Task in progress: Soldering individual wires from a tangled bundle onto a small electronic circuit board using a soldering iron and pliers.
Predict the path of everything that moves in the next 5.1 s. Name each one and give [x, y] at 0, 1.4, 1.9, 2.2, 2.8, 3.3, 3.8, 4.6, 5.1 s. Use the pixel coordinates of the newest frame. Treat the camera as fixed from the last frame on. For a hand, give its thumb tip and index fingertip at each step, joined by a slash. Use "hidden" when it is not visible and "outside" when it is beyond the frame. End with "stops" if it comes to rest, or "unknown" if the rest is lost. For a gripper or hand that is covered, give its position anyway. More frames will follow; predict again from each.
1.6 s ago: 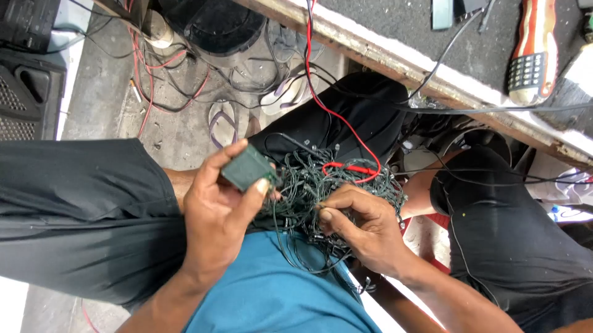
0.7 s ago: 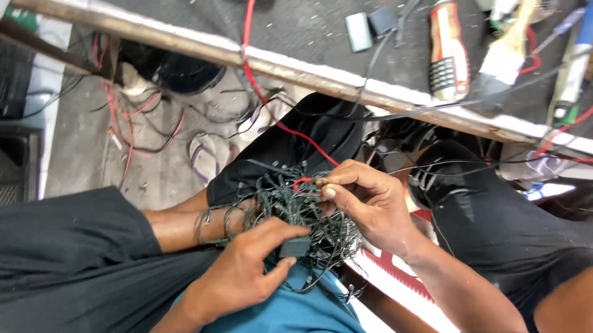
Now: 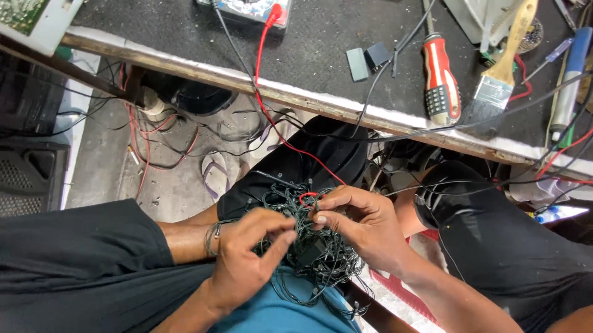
tangled dark green string-light wires with controller box: [306, 239] [294, 246] [291, 248] [290, 249] [294, 250] [293, 249] [293, 253] [293, 249] [299, 250]
left hand: [292, 234]/[294, 223] [290, 208]/[295, 209] [287, 212]/[293, 203] [287, 218]/[290, 208] [291, 222]/[298, 208] [288, 214]/[287, 208] [281, 212]/[284, 210] [281, 225]/[278, 221] [285, 221]/[283, 217]
right hand: [317, 219]/[319, 214] [297, 217]/[295, 208] [298, 221]/[298, 216] [298, 227]/[296, 222] [312, 223]/[301, 220] [299, 219]/[299, 211] [292, 224]/[295, 214] [291, 241]/[298, 228] [307, 225]/[300, 217]

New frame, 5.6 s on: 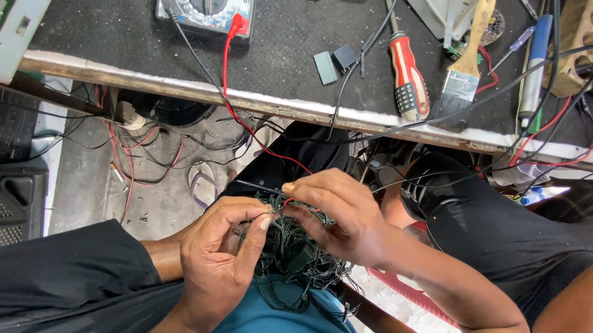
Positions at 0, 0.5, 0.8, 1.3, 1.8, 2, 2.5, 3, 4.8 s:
tangled dark green string-light wires with controller box: [298, 248] [308, 247] [297, 251] [293, 249] [289, 251] [289, 253] [291, 251] [289, 259] [294, 256]
white paper receipt: hidden hidden hidden hidden hidden hidden [363, 24] [288, 30] [305, 19]
left hand: [263, 219]/[264, 215] [252, 214]/[253, 210] [248, 201]/[254, 197] [243, 192]/[248, 187] [240, 186]/[243, 182] [236, 183]/[241, 181] [243, 178]/[246, 174] [282, 156]/[287, 152] [306, 107]/[308, 105]
right hand: [287, 211]/[289, 195] [399, 56]/[396, 38] unknown

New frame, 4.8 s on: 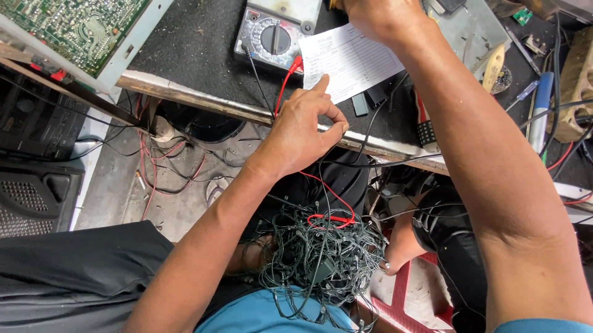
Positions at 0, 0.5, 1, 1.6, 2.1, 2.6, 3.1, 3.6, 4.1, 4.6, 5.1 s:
tangled dark green string-light wires with controller box: [322, 257] [320, 256] [317, 253] [312, 255] [309, 251] [295, 264] [297, 264] [298, 262] [296, 262] [302, 261] [305, 257]
orange-handled needle-nose pliers: hidden hidden hidden outside [312, 293] [321, 238] [314, 229] [316, 230] [316, 228] [317, 223] [319, 219]
left hand: [342, 129]/[344, 128] [341, 124]/[344, 122] [334, 124]/[336, 123] [272, 182]/[282, 181] [268, 210]/[273, 210] [273, 225]/[277, 223] [279, 224]/[283, 220] [281, 223]/[283, 220] [278, 222]/[281, 210] [276, 212]/[281, 207] [275, 206]/[279, 208]

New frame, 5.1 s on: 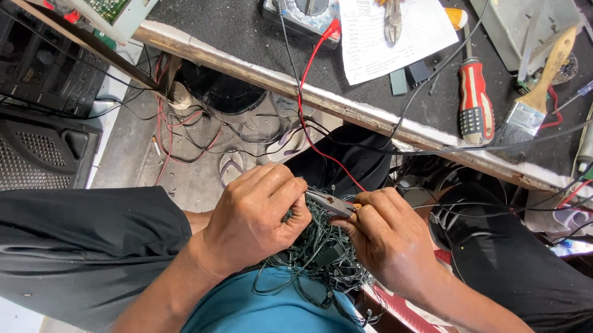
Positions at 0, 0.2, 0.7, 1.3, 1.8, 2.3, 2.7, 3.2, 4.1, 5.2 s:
tangled dark green string-light wires with controller box: [324, 248] [325, 248] [324, 248] [327, 250] [321, 244] [328, 248] [337, 251] [339, 247] [331, 244] [358, 242]
orange-handled needle-nose pliers: [345, 208] [345, 209] [345, 210] [340, 214] [351, 212] [358, 194] [398, 69] [394, 76] stops
left hand: [297, 189]/[301, 191] [300, 188]/[305, 190] [295, 190]/[291, 201] [284, 197]/[271, 215] [283, 197]/[294, 185] [302, 197]/[307, 187] [317, 201]/[319, 190] [325, 205]/[326, 194] [316, 198]/[315, 187] [313, 205]/[314, 198]
right hand: [333, 221]/[357, 218] [336, 220]/[357, 219] [336, 219]/[358, 218] [337, 226]/[352, 226] [348, 223]/[365, 230] [354, 209]/[369, 210] [393, 84]/[414, 97] [339, 184]/[317, 168] [339, 185]/[340, 182] [432, 80]/[420, 73]

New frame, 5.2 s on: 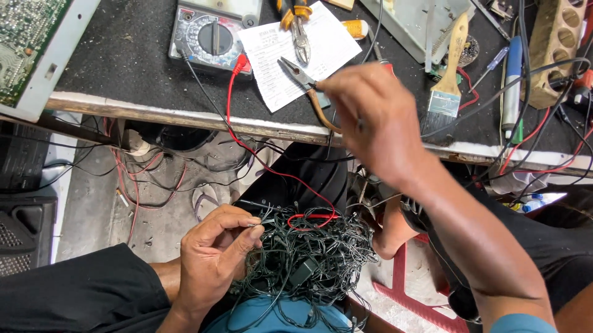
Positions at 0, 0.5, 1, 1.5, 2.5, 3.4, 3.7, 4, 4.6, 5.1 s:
tangled dark green string-light wires with controller box: [310, 257] [293, 264] [286, 264] [284, 265] [256, 279] [275, 271] [276, 271] [277, 271] [276, 269] [280, 267]
yellow-and-black diagonal cutters: [296, 20] [289, 21] [294, 18] [299, 16] [295, 253] [305, 213] [302, 199] [302, 199] [299, 204] [298, 209]
left hand: [260, 232]/[259, 224] [241, 220]/[241, 202] [232, 211]/[234, 192] [237, 214]/[234, 196] [233, 214]/[225, 206] [245, 213]/[236, 206] stops
right hand: [336, 92]/[322, 89] [307, 10]/[287, 12] unknown

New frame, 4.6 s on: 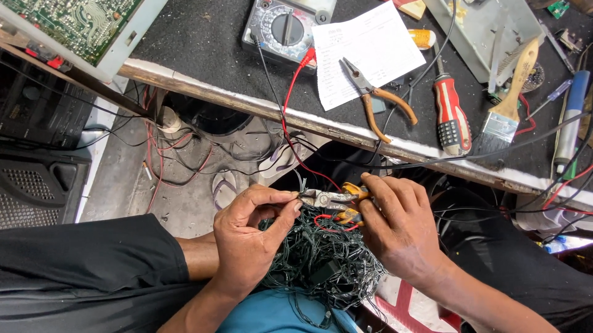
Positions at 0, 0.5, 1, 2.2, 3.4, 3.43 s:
yellow-and-black diagonal cutters: [347, 203] [343, 207] [348, 191] [335, 204] stops
left hand: [298, 204]/[293, 197] [293, 204]/[288, 196] [283, 202]/[285, 187] [288, 211]/[291, 197] [288, 201]/[294, 185] [288, 202]/[293, 185]
right hand: [361, 205]/[365, 203] [347, 213]/[350, 215] [338, 204]/[347, 187] [338, 209]/[349, 205] [327, 231]/[338, 231] [326, 231]/[338, 231]

